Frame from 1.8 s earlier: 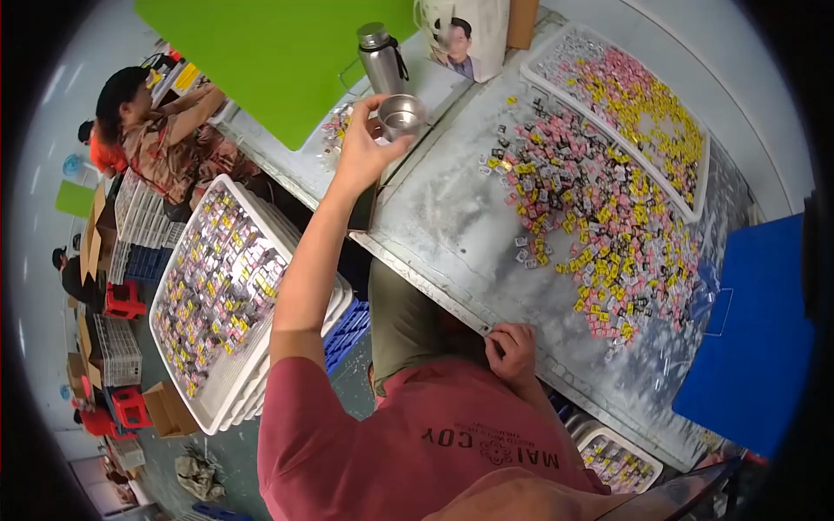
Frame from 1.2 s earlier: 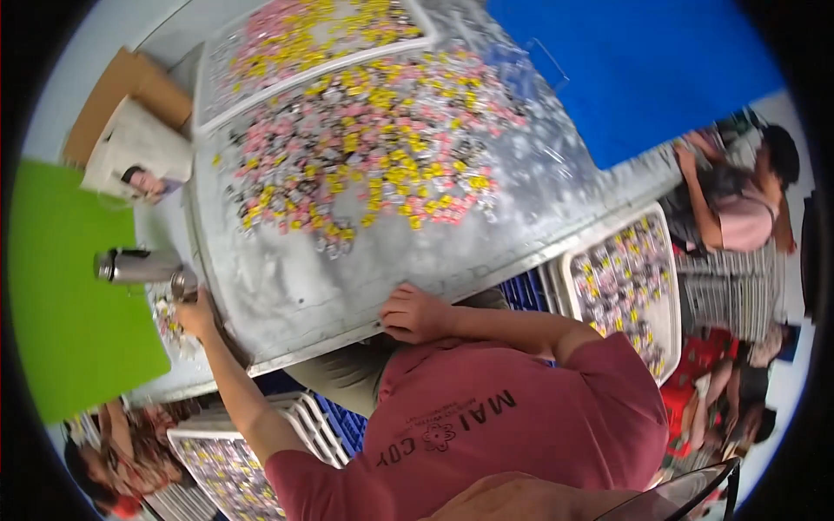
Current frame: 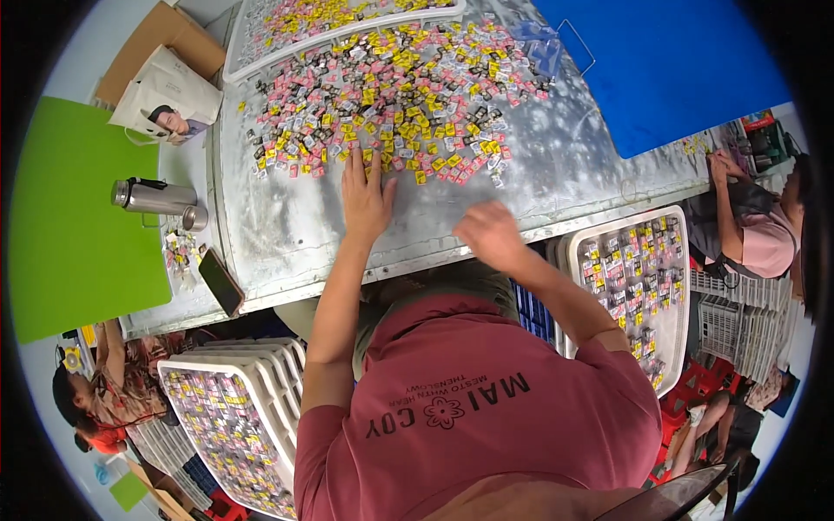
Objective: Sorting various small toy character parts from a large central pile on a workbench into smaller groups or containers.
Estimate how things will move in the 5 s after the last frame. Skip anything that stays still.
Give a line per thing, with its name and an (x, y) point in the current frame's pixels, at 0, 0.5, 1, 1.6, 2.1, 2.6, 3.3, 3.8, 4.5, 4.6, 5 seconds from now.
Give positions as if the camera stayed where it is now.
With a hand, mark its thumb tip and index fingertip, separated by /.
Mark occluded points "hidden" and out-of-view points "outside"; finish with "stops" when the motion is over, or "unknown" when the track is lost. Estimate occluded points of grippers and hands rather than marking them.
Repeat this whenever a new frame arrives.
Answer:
left hand: (392, 180)/(376, 151) (402, 181)/(390, 149) (401, 175)/(390, 142) (406, 179)/(391, 142) (390, 179)/(379, 148) (396, 195)/(395, 172) (409, 186)/(412, 174) (413, 189)/(408, 176) (409, 187)/(400, 175) (407, 184)/(398, 171) (405, 174)/(400, 158)
right hand: (460, 228)/(467, 229) (443, 157)/(458, 118) (397, 137)/(401, 107) (413, 190)/(400, 150) (389, 147)/(382, 125) (446, 159)/(435, 147) (466, 169)/(455, 150) (468, 177)/(457, 157) (421, 130)/(404, 126) (420, 131)/(407, 126) (422, 133)/(412, 125)

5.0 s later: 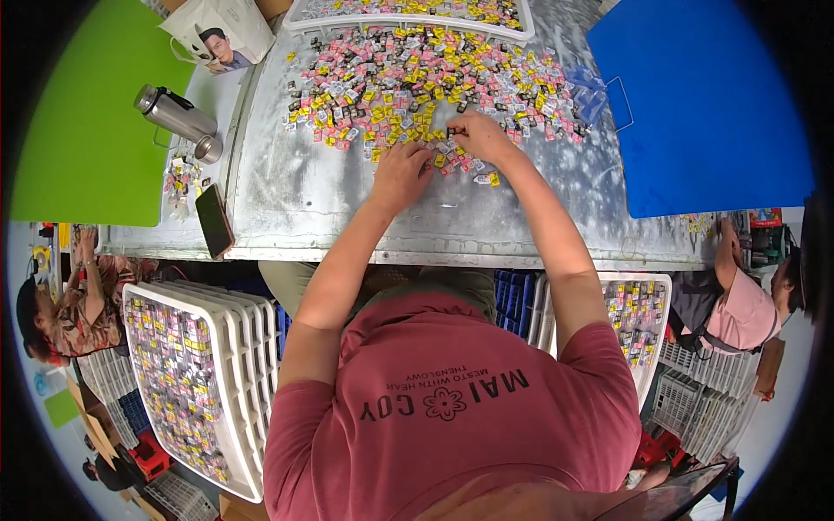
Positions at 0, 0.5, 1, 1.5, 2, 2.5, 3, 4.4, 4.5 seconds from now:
left hand: (429, 170)/(429, 154) (437, 170)/(441, 154) (445, 169)/(441, 155) (446, 169)/(443, 154) (434, 228)/(440, 211) (436, 218)/(439, 202) (379, 207)/(389, 192) (381, 202)/(377, 187) (381, 202)/(377, 187)
right hand: (455, 137)/(449, 127) (453, 138)/(450, 127) (453, 141)/(450, 129) (456, 137)/(455, 124) (456, 223)/(451, 205) (458, 221)/(453, 206) (416, 186)/(409, 174) (402, 188)/(393, 181) (402, 191)/(392, 184)

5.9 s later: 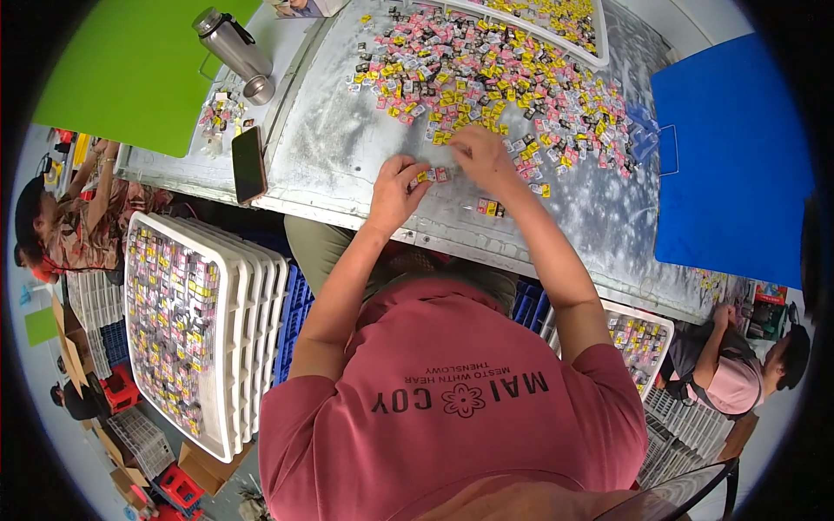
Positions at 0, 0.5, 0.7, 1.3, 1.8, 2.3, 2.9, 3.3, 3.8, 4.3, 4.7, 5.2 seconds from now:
right hand: (452, 157)/(452, 150) (427, 98)/(419, 88) (430, 100)/(425, 93) (454, 172)/(454, 164) (465, 164)/(458, 152) (456, 187)/(460, 178) (459, 174)/(455, 153) (451, 182)/(444, 162) (477, 160)/(478, 144) (466, 152)/(478, 139) (478, 161)/(482, 148) (492, 161)/(488, 148)

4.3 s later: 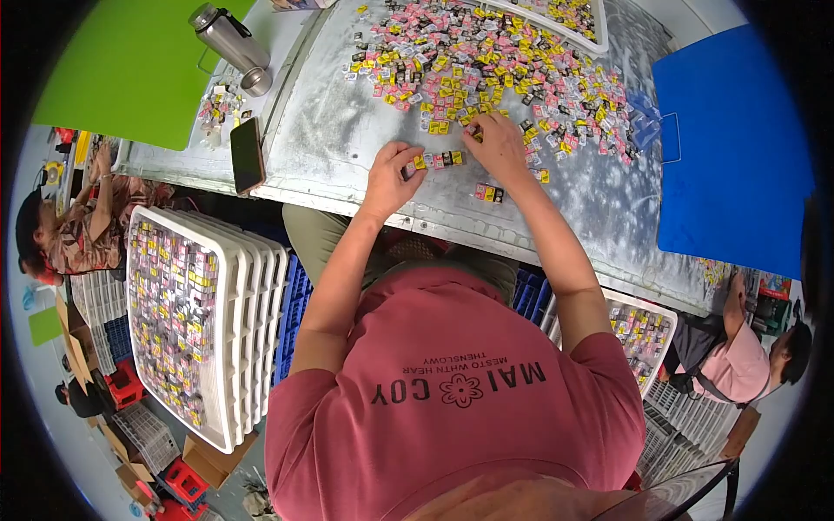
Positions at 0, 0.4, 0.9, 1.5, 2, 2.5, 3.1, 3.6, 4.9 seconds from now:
long row of colored toy tiles: (438, 160) (438, 160) (437, 161) (438, 160) (438, 160) (438, 160) (425, 162) (431, 162) (477, 195)
left hand: (421, 170)/(421, 149) (420, 171)/(420, 151) (420, 171)/(420, 149) (419, 170)/(419, 150) (418, 169)/(419, 149) (421, 171)/(419, 153) (411, 174)/(409, 158) (413, 175)/(411, 153) (457, 203)/(463, 185)
right hand: (463, 138)/(475, 125) (475, 147)/(479, 134) (489, 147)/(485, 134) (459, 119)/(465, 109) (459, 119)/(464, 109) (479, 87)/(479, 79) (432, 142)/(428, 126) (445, 174)/(434, 144) (495, 206)/(483, 186)

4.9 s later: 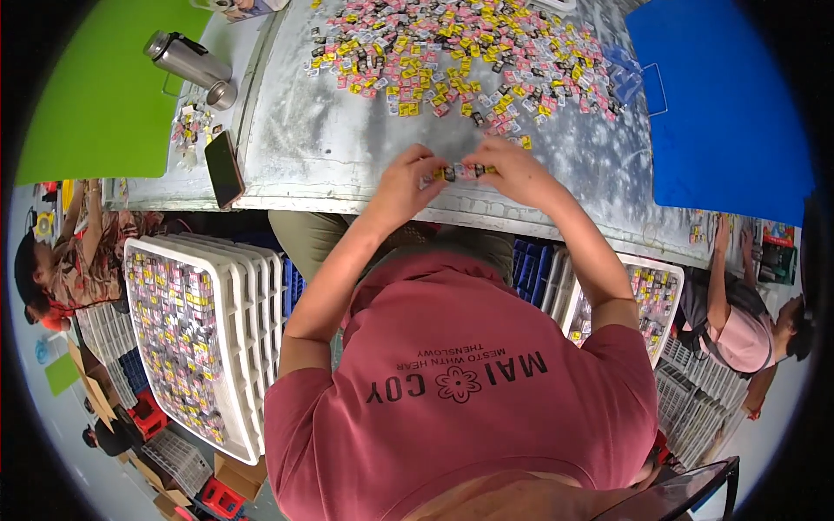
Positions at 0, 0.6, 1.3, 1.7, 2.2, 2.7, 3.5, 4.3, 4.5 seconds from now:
clear blue plastic package: hidden hidden hidden hidden hidden hidden (627, 89) (604, 166) (606, 163)
short row of colored toy tiles: (471, 166) (471, 166) (471, 166) (471, 166) (471, 166) (476, 159) (434, 162) (280, 120) (280, 120)
long row of colored toy tiles: (460, 172) (472, 179) (475, 175) (471, 176) (485, 175) (493, 173) (446, 170) (286, 123) (286, 123)
left hand: (440, 183)/(444, 163) (451, 188)/(451, 172) (446, 183)/(445, 174) (449, 181)/(443, 174) (462, 216)/(469, 169) (466, 209)/(477, 167) (434, 185)/(433, 148) (354, 88)/(330, 60) (396, 82)/(371, 51)
right hand: (480, 181)/(464, 162) (488, 191)/(486, 179) (496, 185)/(497, 179) (483, 186)/(485, 173) (488, 208)/(490, 179) (595, 132)/(608, 118) (629, 100)/(634, 105) (603, 187)/(607, 185) (605, 182)/(609, 184)

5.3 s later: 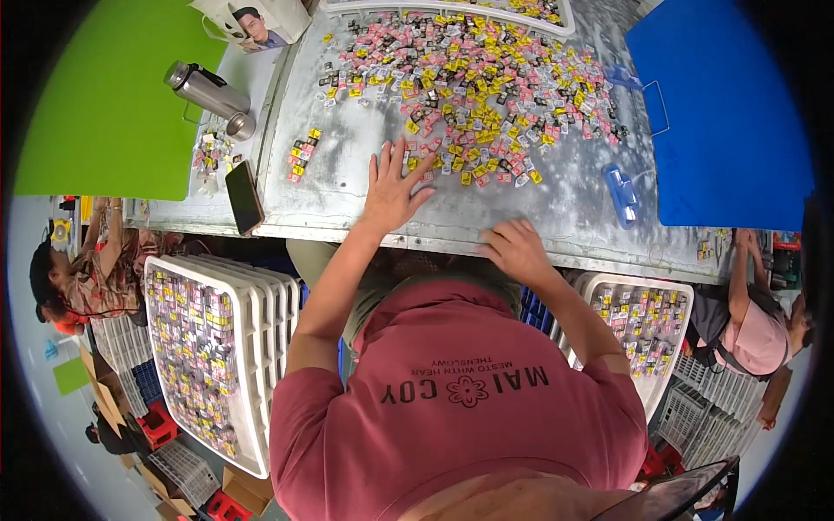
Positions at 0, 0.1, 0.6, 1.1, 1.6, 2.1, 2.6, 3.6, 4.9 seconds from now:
small bunch of yellow and black toy tiles: hidden hidden hidden hidden (403, 147) (403, 146) (407, 141) (470, 213) (486, 211)
left hand: (429, 189)/(429, 154) (423, 193)/(421, 158) (407, 189)/(404, 159) (389, 176)/(390, 161) (399, 171)/(391, 153) (399, 154)/(392, 138) (403, 150)/(401, 138) (461, 220)/(465, 205) (475, 216)/(480, 203)
right hand: (487, 248)/(487, 236) (474, 239)/(474, 222) (465, 169)/(454, 138) (409, 134)/(405, 126) (418, 144)/(415, 134) (421, 137)/(413, 127) (421, 135)/(414, 130) (487, 210)/(486, 197) (495, 213)/(496, 202)

